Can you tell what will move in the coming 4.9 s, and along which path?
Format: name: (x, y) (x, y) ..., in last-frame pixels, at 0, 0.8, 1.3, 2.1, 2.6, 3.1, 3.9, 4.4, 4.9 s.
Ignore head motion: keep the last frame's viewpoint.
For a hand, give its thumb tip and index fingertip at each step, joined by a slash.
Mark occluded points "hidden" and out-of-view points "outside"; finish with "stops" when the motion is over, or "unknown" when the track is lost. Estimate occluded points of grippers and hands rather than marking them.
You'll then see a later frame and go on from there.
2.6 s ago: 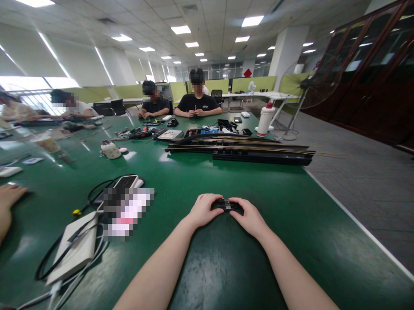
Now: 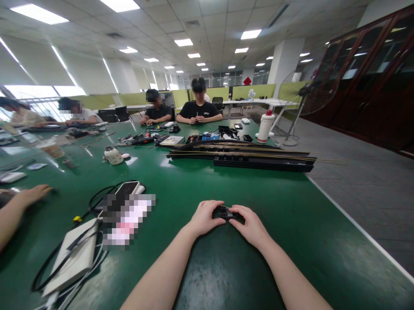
small gray mouse scroll wheel: (228, 209) (228, 210) (235, 207) (244, 200) (247, 200) (248, 200) (248, 200) (246, 200) (232, 210)
right hand: (232, 219)/(228, 211) (232, 218)/(229, 212) (235, 212)/(236, 205) (245, 204)/(246, 199) (248, 203)/(250, 199) (249, 202)/(251, 198) (249, 202)/(251, 198) (247, 203)/(248, 199) (233, 215)/(232, 208)

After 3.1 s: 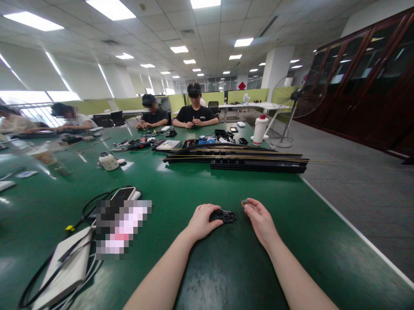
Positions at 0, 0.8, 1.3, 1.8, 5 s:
small gray mouse scroll wheel: (245, 202) (244, 203) (242, 203) (228, 213) hidden
left hand: (221, 222)/(221, 210) (221, 222)/(221, 209) (221, 222)/(221, 209) (221, 223)/(221, 210) (238, 216)/(244, 218)
right hand: (246, 205)/(247, 200) (245, 204)/(247, 200) (243, 205)/(245, 201) (230, 218)/(229, 211) (235, 214)/(232, 207)

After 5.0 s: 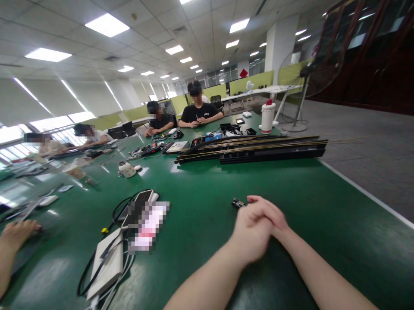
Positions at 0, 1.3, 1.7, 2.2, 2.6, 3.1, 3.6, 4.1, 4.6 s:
small gray mouse scroll wheel: hidden (241, 204) (246, 201) (252, 195) (257, 192) (259, 190) (259, 191) (256, 192) (240, 203)
left hand: (253, 208)/(260, 210) (238, 216)/(238, 203) stops
right hand: (250, 206)/(246, 200) (245, 209)/(242, 204) (247, 203)/(247, 198) (253, 197)/(254, 193) (257, 194)/(258, 190) (262, 192)/(262, 188) (261, 192)/(260, 189) (257, 194)/(257, 189) (244, 211)/(240, 205)

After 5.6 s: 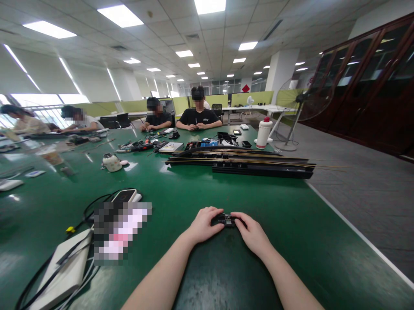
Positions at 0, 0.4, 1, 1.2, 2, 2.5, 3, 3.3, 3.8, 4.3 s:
right hand: (236, 220)/(229, 215) (239, 220)/(230, 215) (243, 220)/(233, 212) (243, 220)/(233, 212) (243, 220)/(232, 213) (242, 220)/(232, 213) (233, 222)/(229, 217) (231, 227)/(228, 221) (230, 227)/(228, 222) (233, 222)/(231, 217)

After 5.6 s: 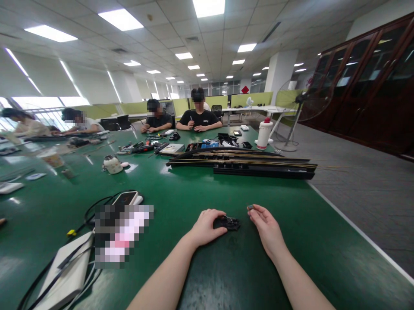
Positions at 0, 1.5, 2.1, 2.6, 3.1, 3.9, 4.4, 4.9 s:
small gray mouse scroll wheel: (250, 208) (258, 206) (234, 218) (229, 219) stops
right hand: (251, 210)/(252, 206) (262, 207)/(259, 205) (236, 222)/(235, 216) (235, 231)/(229, 218) stops

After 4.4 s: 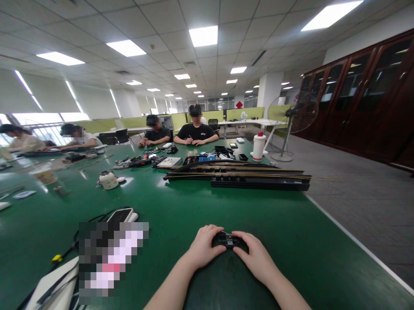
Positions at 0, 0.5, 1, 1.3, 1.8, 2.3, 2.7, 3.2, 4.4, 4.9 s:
small gray mouse scroll wheel: (230, 236) (229, 235) (230, 235) (229, 237) (229, 238) (233, 238) (238, 233) (244, 227) (249, 226) (248, 226)
right hand: (237, 247)/(231, 234) (236, 247)/(231, 234) (236, 247)/(232, 234) (233, 251)/(229, 238) (232, 252)/(228, 244) (235, 243)/(232, 236) (238, 236)/(237, 229) (244, 230)/(244, 223) (251, 226)/(250, 221) (251, 226)/(250, 221)

